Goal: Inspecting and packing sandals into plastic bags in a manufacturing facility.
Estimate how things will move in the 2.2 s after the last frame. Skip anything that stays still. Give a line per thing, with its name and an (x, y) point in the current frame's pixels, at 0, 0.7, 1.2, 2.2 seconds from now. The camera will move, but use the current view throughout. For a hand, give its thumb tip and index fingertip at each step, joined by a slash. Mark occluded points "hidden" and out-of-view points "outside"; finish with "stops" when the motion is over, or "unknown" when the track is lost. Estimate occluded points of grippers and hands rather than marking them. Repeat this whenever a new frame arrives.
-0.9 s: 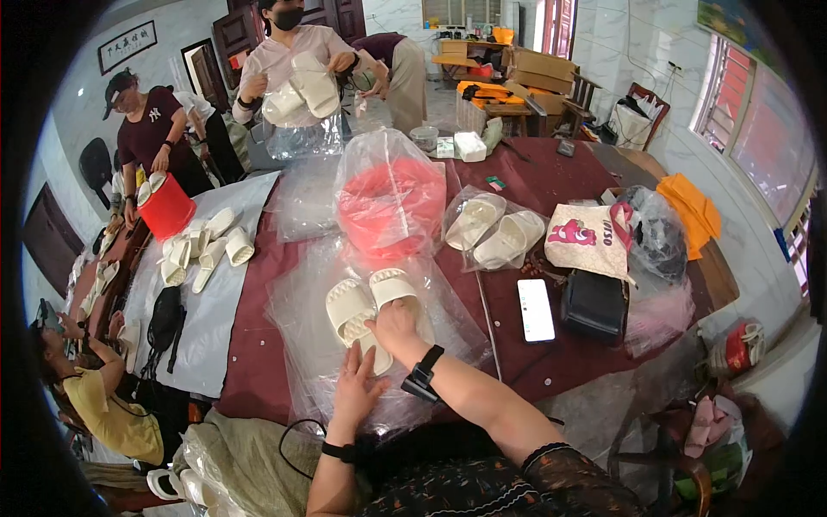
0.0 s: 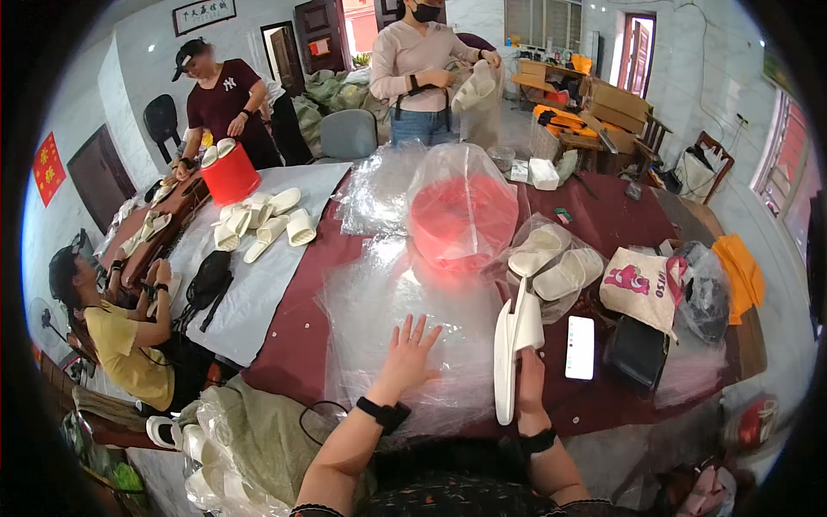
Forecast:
pair of cream slide sandals: (517, 346) (490, 412) (447, 436) (443, 342)
clear plastic bag: (411, 339) (407, 346) (438, 356) (435, 352)
left hand: (438, 373)/(436, 330) (437, 410)/(437, 378) (418, 390)/(429, 378) (463, 428)/(481, 405)
right hand: (524, 347)/(510, 353) (509, 409)/(505, 405) (459, 441)/(464, 438) (442, 343)/(449, 355)

